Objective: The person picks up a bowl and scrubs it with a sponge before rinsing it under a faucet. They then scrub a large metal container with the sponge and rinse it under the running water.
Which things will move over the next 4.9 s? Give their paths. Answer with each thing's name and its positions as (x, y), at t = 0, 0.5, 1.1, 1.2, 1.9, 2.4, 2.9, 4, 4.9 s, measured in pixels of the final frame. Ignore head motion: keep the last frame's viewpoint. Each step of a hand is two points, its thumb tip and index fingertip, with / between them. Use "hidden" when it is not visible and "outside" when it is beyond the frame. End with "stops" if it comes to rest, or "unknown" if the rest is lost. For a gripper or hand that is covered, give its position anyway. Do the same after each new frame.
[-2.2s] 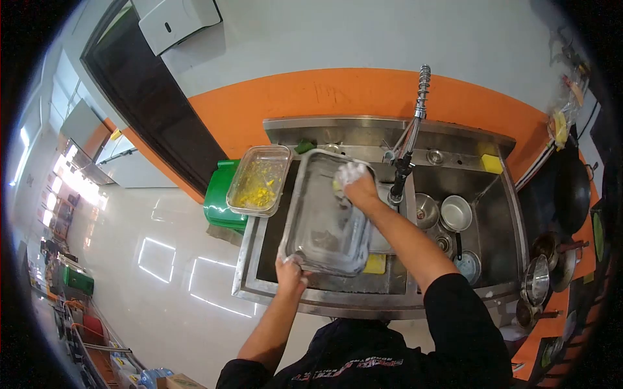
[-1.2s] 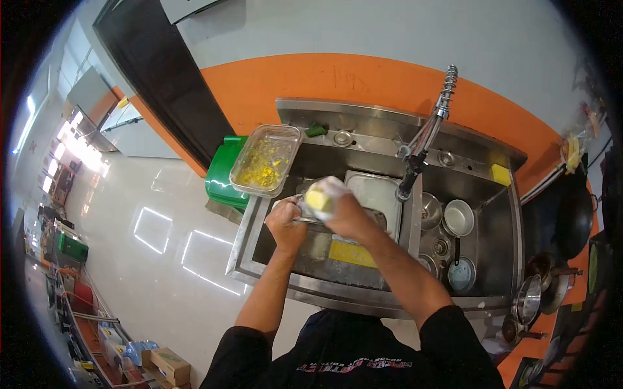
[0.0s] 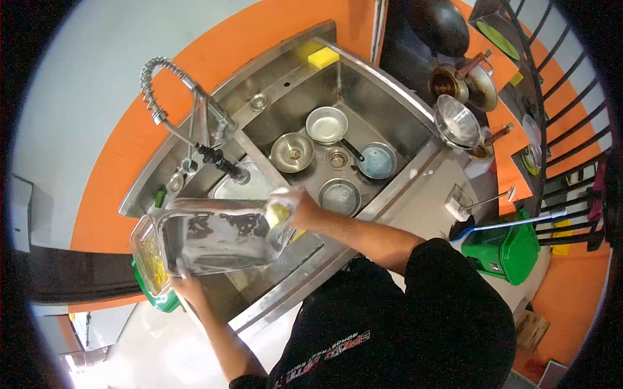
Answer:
clear plastic container: (226, 236) (232, 227) (287, 138) (290, 139) (329, 132) (366, 123) (382, 138) (371, 150) (371, 150)
yellow sponge: (278, 212) (297, 227) (346, 137) (366, 113) (406, 100) (417, 122) (416, 137) (400, 152) (395, 158)
deep stainless steel pan: (241, 186) (241, 186) (241, 186) (241, 186) (241, 186) (241, 186) (241, 186) (248, 207) (234, 207)
left hand: (181, 259)/(177, 257) (166, 227)/(160, 225) (235, 200)/(224, 192) (232, 201)/(218, 190) (290, 166)/(283, 164) (291, 190)/(287, 183) (276, 215)/(271, 211) (245, 246)/(241, 248) (205, 215)/(207, 216)
right hand: (274, 222)/(270, 208) (292, 227)/(291, 215) (330, 134)/(339, 134) (350, 106)/(358, 106) (390, 99)/(394, 97) (402, 122)/(405, 116) (404, 136)/(409, 132) (396, 146)/(395, 142) (388, 153)/(389, 146)

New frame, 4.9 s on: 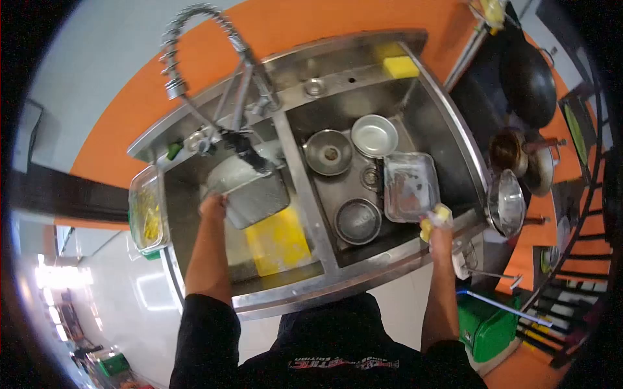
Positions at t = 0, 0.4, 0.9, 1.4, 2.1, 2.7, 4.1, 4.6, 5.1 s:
yellow sponge: (435, 220) (440, 222) (432, 216) (404, 212) (328, 213) (380, 216) (398, 173) stops
deep stainless steel pan: (248, 190) (241, 189) (230, 213) (229, 232) (197, 247) (211, 240) (228, 229) (224, 221) (248, 200)
left hand: (214, 189)/(216, 192) (211, 167)/(211, 167) (204, 189)/(202, 184) (199, 220)/(191, 205) (169, 264)/(154, 251) (162, 267)/(153, 253) (195, 246)/(187, 238) (188, 253)/(182, 244) (210, 231)/(208, 228)
right hand: (431, 212)/(435, 204) (442, 211)/(444, 207) (432, 207)/(434, 202) (401, 213)/(400, 207) (306, 226)/(305, 214) (375, 216)/(377, 207) (260, 128)/(262, 134) (254, 157)/(257, 155) (275, 139)/(264, 125)

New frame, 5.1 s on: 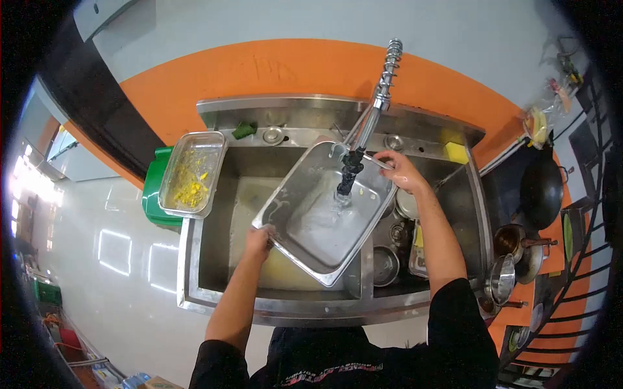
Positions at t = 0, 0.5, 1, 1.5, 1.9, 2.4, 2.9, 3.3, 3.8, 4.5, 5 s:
deep stainless steel pan: (326, 212) (376, 200) (392, 172) (393, 176) (396, 186) (398, 201) stops
black faucet spray head on spring hose: (349, 175) (349, 175) (349, 175) (349, 175) (349, 175) (364, 178) (362, 178) (356, 183) (351, 175) (347, 174) (341, 189)
left hand: (270, 226)/(270, 222) (336, 186)/(338, 167) (334, 182)/(338, 176) (339, 191)/(339, 185) (356, 210)/(348, 203) (384, 175)/(375, 181) (373, 162)/(368, 166) (371, 166)/(365, 170) (358, 158)/(354, 161) (362, 158)/(356, 158) (352, 168)/(350, 176)
right hand: (382, 173)/(376, 158) (414, 165)/(405, 151) (429, 163)/(421, 147) (437, 163)/(432, 146) (442, 175)/(439, 158) (442, 201)/(445, 189) (370, 193)/(366, 197) (362, 200)/(362, 200) (375, 168)/(376, 166) (359, 194)/(372, 173) (349, 228)/(350, 197)

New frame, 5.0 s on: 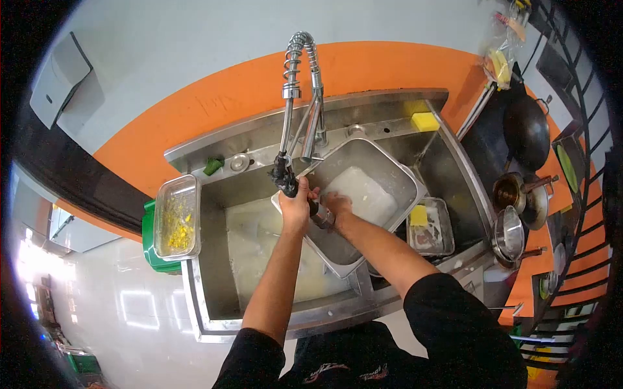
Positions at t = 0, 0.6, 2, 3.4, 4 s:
deep stainless steel pan: (352, 204) (352, 206) (363, 203) (336, 229) (330, 248)
black faucet spray head on spring hose: (302, 196) (310, 175) (341, 169) (294, 214) (275, 224)
left hand: (303, 175)/(305, 182) (294, 202)/(276, 181) (301, 178)/(294, 166) (300, 229)/(299, 220) (309, 253)/(311, 247)
right hand: (330, 230)/(323, 199) (318, 189)/(316, 196) (328, 147)/(335, 158) (266, 208)/(277, 216) (248, 199)/(259, 210)

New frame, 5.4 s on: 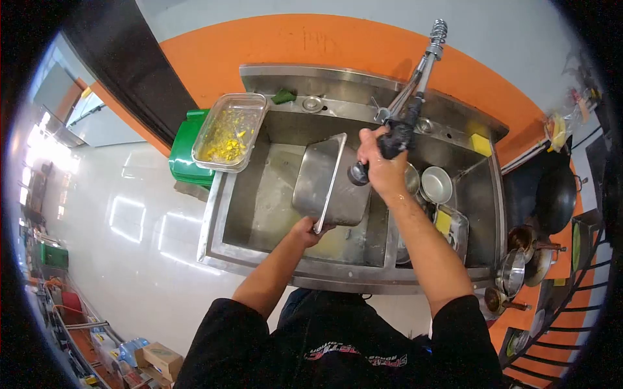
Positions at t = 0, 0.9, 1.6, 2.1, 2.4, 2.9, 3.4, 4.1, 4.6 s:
deep stainless steel pan: (331, 183) (329, 181) (337, 164) (332, 149) (296, 164) (308, 198) (314, 197) (279, 132) (280, 177)
black faucet spray head on spring hose: (383, 151) (397, 148) (384, 147) (369, 155) (398, 161) (403, 153) (398, 159) (404, 142) (404, 142)
left hand: (321, 216)/(328, 216) (343, 220)/(340, 220) (314, 206)/(310, 200) (283, 188)/(277, 174) (261, 208)/(263, 182) (262, 215)/(270, 196) (256, 210)/(267, 191) (219, 201)/(213, 202) (225, 225)/(216, 223)
right hand: (363, 130)/(370, 146) (375, 127)/(384, 144) (377, 117)/(377, 138) (377, 120)/(369, 137) (418, 121)/(413, 135) (405, 126)/(400, 133) (386, 178)/(402, 166) (419, 217)/(428, 210) (449, 231)/(460, 225)

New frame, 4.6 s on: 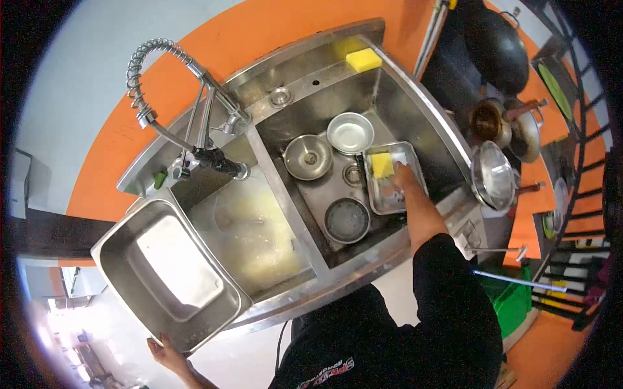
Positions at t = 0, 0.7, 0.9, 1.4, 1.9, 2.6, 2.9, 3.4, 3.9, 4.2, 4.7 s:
yellow sponge: (382, 164) (351, 155) (275, 206) (217, 229) (239, 267) (243, 208) (291, 263) (316, 248) (335, 238) (339, 183) (347, 177)
deep stainless steel pan: (171, 270) (199, 274) (219, 278) (225, 275) (263, 240) (286, 226) (287, 219) (274, 214) (275, 212) (288, 216) (291, 221)
left hand: (159, 333)/(156, 333) (177, 326)/(175, 329) (189, 314)/(184, 315) (202, 299)/(192, 294) (244, 283)/(240, 270) (262, 280)/(251, 261) (265, 268)/(251, 252) (252, 262)/(239, 242) (245, 252)/(232, 233) (251, 252)/(240, 233) (252, 251)/(242, 230)
right hand: (388, 176)/(398, 159) (347, 153)/(347, 148) (281, 215)/(267, 196) (206, 228)/(213, 210) (239, 277)/(245, 261) (253, 219)/(251, 199) (296, 266)/(294, 257) (316, 253)/(317, 249) (341, 234)/(342, 229) (345, 179)/(348, 175) (356, 181)/(344, 166)

